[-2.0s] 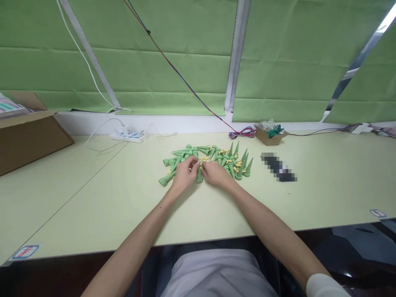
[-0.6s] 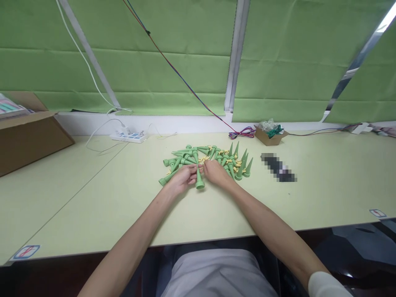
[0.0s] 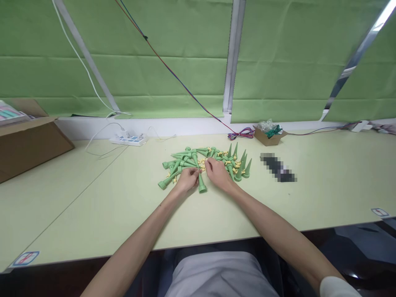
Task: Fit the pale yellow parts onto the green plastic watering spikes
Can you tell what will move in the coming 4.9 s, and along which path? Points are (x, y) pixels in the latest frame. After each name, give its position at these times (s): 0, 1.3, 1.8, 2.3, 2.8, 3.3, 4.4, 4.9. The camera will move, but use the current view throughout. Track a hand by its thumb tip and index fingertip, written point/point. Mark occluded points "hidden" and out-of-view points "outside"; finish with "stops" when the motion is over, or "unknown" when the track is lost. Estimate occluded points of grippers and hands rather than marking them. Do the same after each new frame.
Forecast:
left hand: (203, 170)/(202, 176) (202, 166)/(205, 169) (202, 165)/(205, 169) (201, 164)/(204, 165) (199, 163)/(201, 166) (199, 161)/(199, 165) (205, 176)/(197, 184) (204, 178)/(197, 185)

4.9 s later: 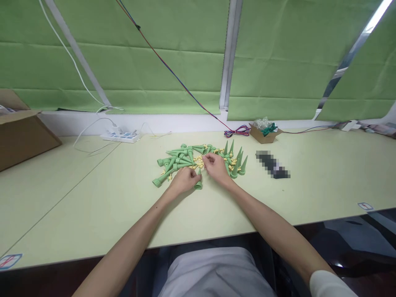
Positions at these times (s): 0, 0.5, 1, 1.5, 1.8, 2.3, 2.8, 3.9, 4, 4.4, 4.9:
green plastic watering spike: (199, 181) (193, 168) (193, 167) (193, 167) (193, 167) (193, 167) (194, 164) (196, 160) (196, 158) (194, 162) (202, 171)
small pale yellow valve part: (202, 158) (201, 158) (199, 161) (198, 162) (197, 163) (196, 163) (198, 164) (201, 160) stops
left hand: (200, 176)/(192, 183) (197, 161)/(193, 169) (196, 160)/(192, 167) (196, 160)/(192, 168) (196, 160)/(192, 168) (195, 161)/(191, 167) (196, 162)/(194, 163) (192, 155)/(191, 163) (190, 154)/(190, 166) (196, 155)/(199, 171) (205, 165)/(197, 174)
right hand: (202, 156)/(204, 163) (201, 157)/(203, 163) (199, 160)/(202, 167) (198, 162)/(202, 168) (198, 163)/(201, 169) (197, 164)/(200, 170) (198, 164)/(201, 171) (201, 157)/(203, 164) (202, 156)/(203, 163) (201, 157)/(201, 163) (202, 157)/(204, 165)

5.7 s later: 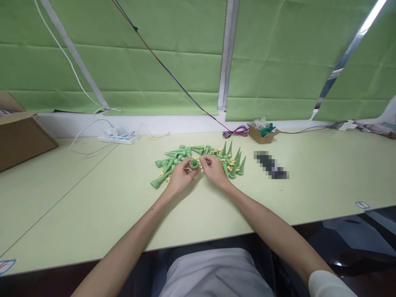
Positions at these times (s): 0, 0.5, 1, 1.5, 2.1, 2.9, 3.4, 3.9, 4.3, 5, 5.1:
left hand: (201, 169)/(197, 166) (194, 156)/(198, 172) (198, 159)/(200, 169) (204, 165)/(200, 166) (200, 167)/(199, 163) (199, 160)/(205, 172) (197, 160)/(203, 170) (201, 161)/(198, 171) (202, 165)/(196, 171) (200, 166)/(194, 164) (201, 166)/(193, 169)

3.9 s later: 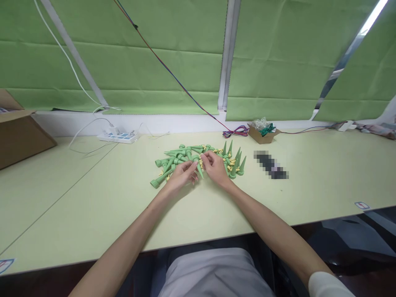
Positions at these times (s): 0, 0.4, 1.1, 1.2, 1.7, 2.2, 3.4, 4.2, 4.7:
green plastic watering spike: (199, 168) (200, 168) (195, 163) (195, 163) (194, 162) (195, 165) (196, 161) (202, 168) (197, 163)

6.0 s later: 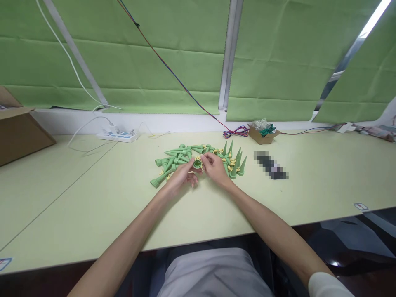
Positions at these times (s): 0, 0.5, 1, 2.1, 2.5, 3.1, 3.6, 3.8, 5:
left hand: (197, 157)/(201, 168) (205, 168)/(198, 175) (201, 168)/(197, 173) (199, 159)/(204, 172) (201, 160)/(202, 172) (204, 170)/(198, 173) (201, 169)/(199, 167) (199, 169)/(199, 166) (196, 157)/(199, 172)

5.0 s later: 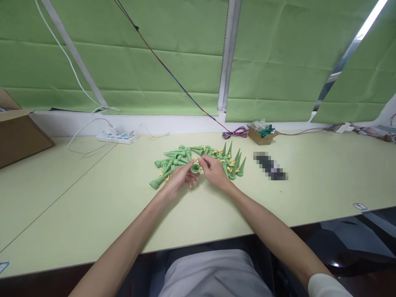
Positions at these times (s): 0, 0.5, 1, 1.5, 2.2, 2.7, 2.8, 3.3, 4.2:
green plastic watering spike: (196, 167) (196, 164) (195, 163) (194, 162) (196, 168) (197, 170) (196, 168) (199, 159) (200, 162)
small pale yellow valve part: (198, 162) (199, 161) (199, 161) (200, 161) (199, 160) (201, 159) stops
left hand: (196, 158)/(198, 173) (201, 164)/(198, 171) (200, 167)/(196, 165) (197, 162)/(196, 160) (199, 160)/(199, 175) (201, 166)/(196, 172) (201, 167)/(196, 169) (199, 162)/(196, 165) (204, 168)/(201, 171)

